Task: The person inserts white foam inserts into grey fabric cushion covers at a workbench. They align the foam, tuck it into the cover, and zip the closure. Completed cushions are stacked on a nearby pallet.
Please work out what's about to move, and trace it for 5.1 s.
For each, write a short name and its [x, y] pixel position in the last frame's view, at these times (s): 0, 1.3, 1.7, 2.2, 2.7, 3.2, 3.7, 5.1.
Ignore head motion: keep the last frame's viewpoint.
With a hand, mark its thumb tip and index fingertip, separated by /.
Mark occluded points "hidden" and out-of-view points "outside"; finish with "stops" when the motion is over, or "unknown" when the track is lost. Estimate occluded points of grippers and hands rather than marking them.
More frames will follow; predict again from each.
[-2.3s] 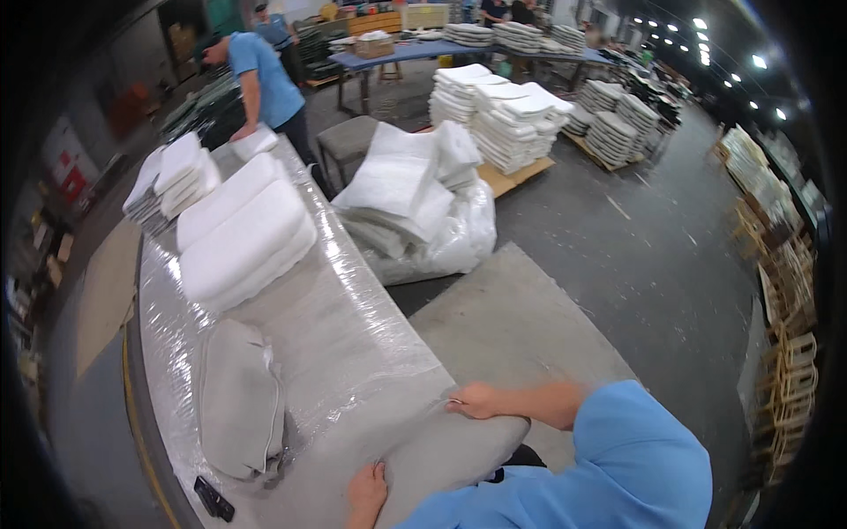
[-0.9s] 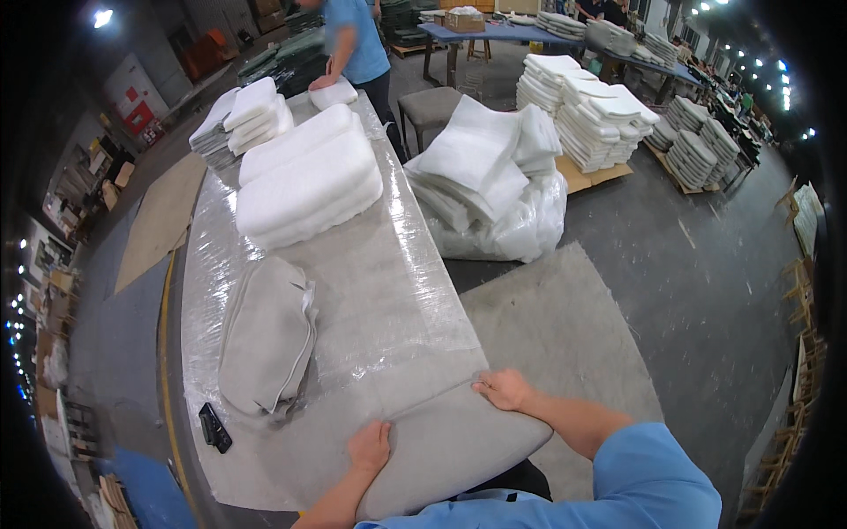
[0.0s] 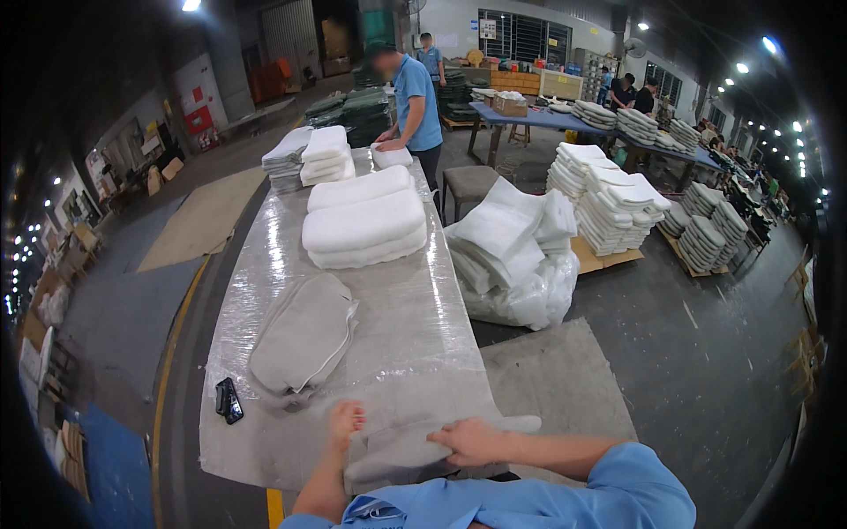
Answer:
grey fabric-covered cushion: [430, 450] [472, 425] [475, 437] [485, 439] [489, 443] [486, 442] [484, 439] [489, 459]
left hand: [352, 400]/[358, 400] [464, 408]/[455, 420] [473, 417]/[459, 420] [493, 393]/[482, 395] [494, 400]/[483, 404] [475, 413]/[461, 417] [477, 410]/[465, 412] [515, 417]/[504, 417]
right hand: [449, 461]/[431, 436] [508, 418]/[506, 410] [513, 425]/[510, 422] [515, 408]/[503, 405] [509, 413]/[497, 410] [512, 417]/[500, 415] [507, 414]/[495, 412] [515, 431]/[504, 430]

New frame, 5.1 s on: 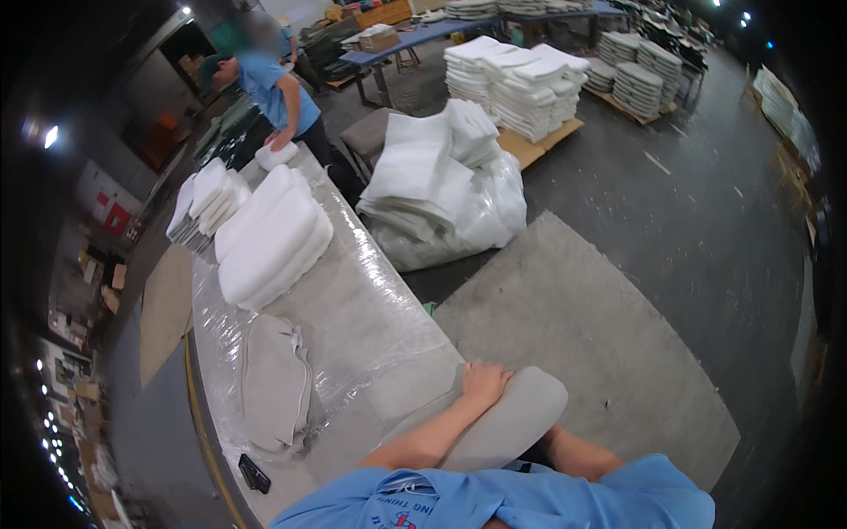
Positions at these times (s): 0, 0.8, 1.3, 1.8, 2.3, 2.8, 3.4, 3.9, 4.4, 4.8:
grey fabric-covered cushion: [500, 426] [493, 433] [498, 434] [456, 428] [416, 405] [390, 387] [456, 428] [480, 409] [492, 417] [503, 421]
left hand: [507, 373]/[497, 376] [498, 386]/[503, 383] [495, 383]/[496, 388] [378, 443]/[377, 439] [353, 414]/[366, 406] [380, 360]/[409, 370] [453, 397]/[470, 409] [459, 402]/[446, 400] [481, 366]/[470, 374] [477, 368]/[470, 373]
right hand: [515, 386]/[504, 388] [557, 382]/[544, 386] [525, 364]/[510, 376] [543, 433]/[522, 399] [473, 409]/[469, 385] [438, 360]/[447, 326] [505, 390]/[496, 375] [502, 385]/[495, 383] [522, 371]/[509, 372] [491, 403]/[488, 394]

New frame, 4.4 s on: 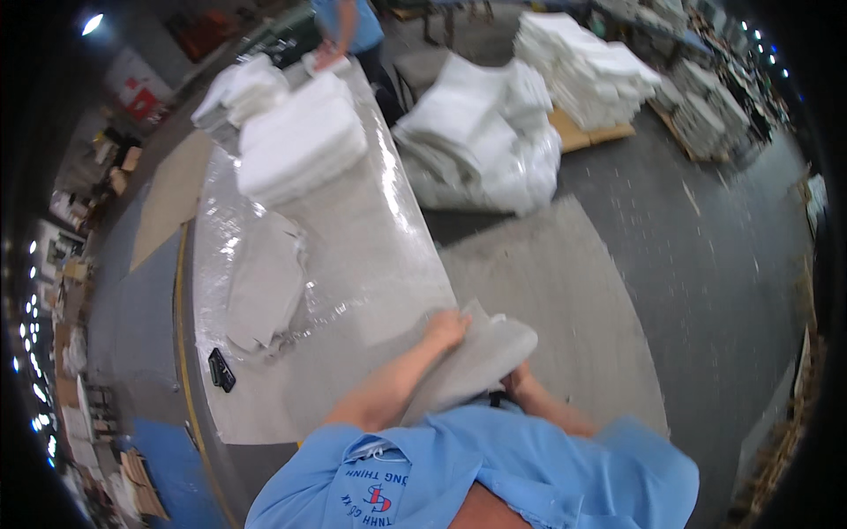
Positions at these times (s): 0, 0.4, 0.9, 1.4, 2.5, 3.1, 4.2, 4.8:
grey fabric-covered cushion: [466, 368] [475, 375] [474, 374] [444, 367] [437, 364] [443, 365] [423, 311] [435, 340]
left hand: [471, 315]/[457, 319] [467, 315]/[458, 318] [468, 319]/[459, 320] [485, 310]/[489, 315] [480, 320]/[475, 330] [485, 321]/[484, 320] [348, 345]/[354, 339] [352, 365]/[369, 364]
right hand: [507, 333]/[494, 330] [469, 354]/[468, 344] [476, 344]/[472, 338] [487, 332]/[474, 329] [498, 324]/[484, 327] [489, 319]/[477, 323] [496, 212]/[467, 219] [503, 241]/[495, 230]

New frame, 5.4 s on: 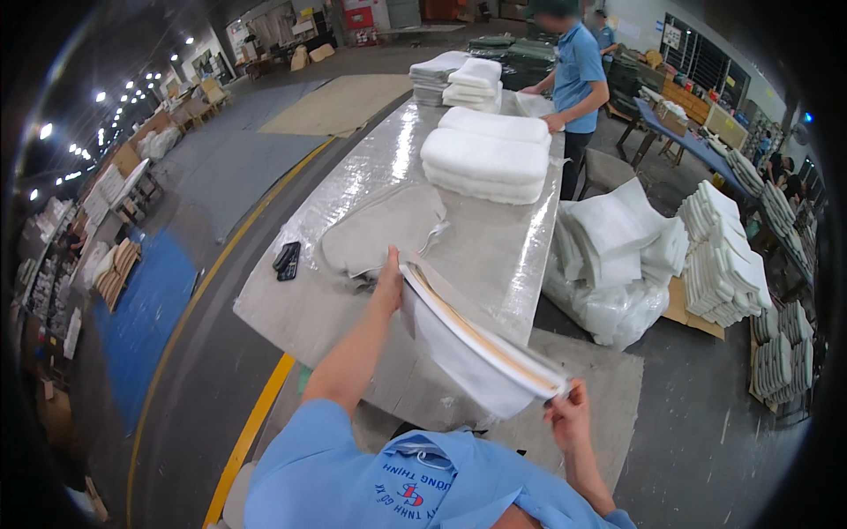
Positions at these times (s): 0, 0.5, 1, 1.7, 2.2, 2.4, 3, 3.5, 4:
left hand: [392, 242]/[420, 252] [494, 258]/[494, 262] [516, 275]/[519, 260] [524, 277]/[529, 271] [524, 268]/[524, 265] [517, 266]/[522, 263] [513, 267]/[517, 265] [493, 267]/[497, 268] [479, 270]/[484, 278]
right hand: [555, 395]/[566, 388] [473, 395]/[471, 397] [518, 283]/[538, 271] [539, 275]/[535, 278] [530, 274]/[525, 279] [540, 276]/[532, 277] [543, 254]/[520, 263] [516, 249]/[501, 273] [511, 261]/[496, 274]

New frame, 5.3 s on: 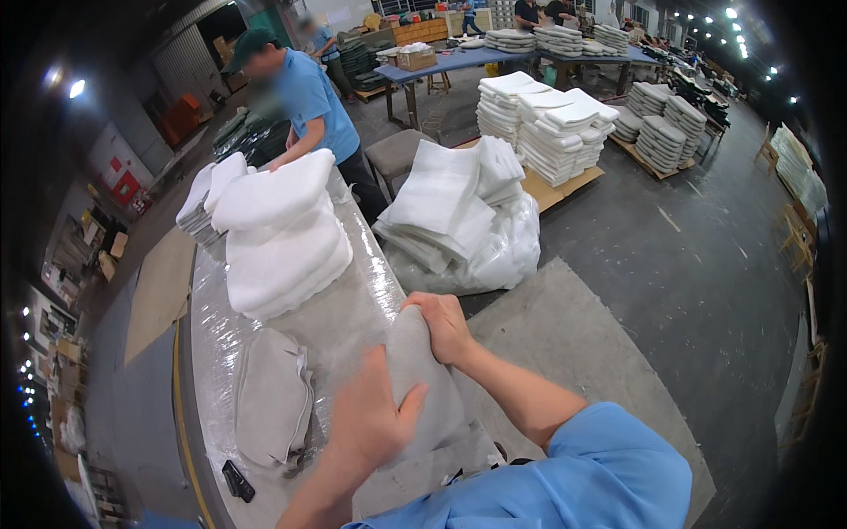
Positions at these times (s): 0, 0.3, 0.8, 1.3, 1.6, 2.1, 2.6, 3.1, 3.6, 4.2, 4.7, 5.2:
grey fabric-covered cushion: [421, 377] [441, 396] [451, 427] [447, 435] [447, 445] [422, 448] [421, 454] [416, 414] [428, 411] [422, 409] [417, 405] [409, 406]
left hand: [418, 393]/[387, 353] [443, 441]/[410, 394] [447, 488]/[423, 444] [435, 504]/[408, 461] [423, 515]/[403, 471] [395, 527]/[355, 494] [372, 522]/[363, 512] [413, 489]/[432, 488] [419, 450]/[413, 437] [359, 335]/[368, 336] [353, 339]/[364, 344] [354, 348]/[365, 354]
right hand: [424, 293]/[405, 314] [469, 333]/[441, 349] [478, 351]/[462, 364] [479, 349]/[469, 362] [490, 346]/[482, 367] [484, 370]/[466, 379] [418, 341]/[414, 371] [386, 318]/[375, 320] [374, 328]/[367, 328] [364, 329]/[369, 330] [366, 330]/[366, 332] [372, 348]/[369, 345]

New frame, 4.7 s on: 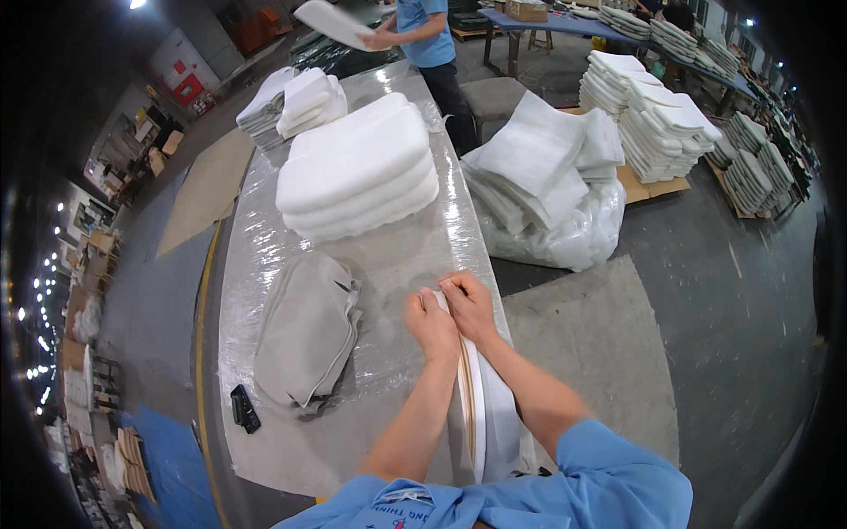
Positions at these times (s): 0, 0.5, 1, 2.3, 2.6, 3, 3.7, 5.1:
grey fabric-covered cushion: [476, 384] [473, 387] [472, 376] [488, 391] [472, 376] [478, 362] [487, 364] [478, 369]
left hand: [425, 290]/[437, 299] [427, 304]/[437, 312] [437, 286]/[433, 299] [471, 313]/[496, 324] [449, 266]/[476, 282] [447, 251]/[475, 252] [472, 237]/[477, 234] [466, 223]/[496, 226]
right hand: [444, 284]/[443, 286] [448, 308]/[446, 304] [447, 294]/[442, 287] [480, 316]/[478, 318] [460, 317]/[455, 320] [489, 200]/[464, 213] [486, 226]/[469, 213] [463, 306]/[460, 305]

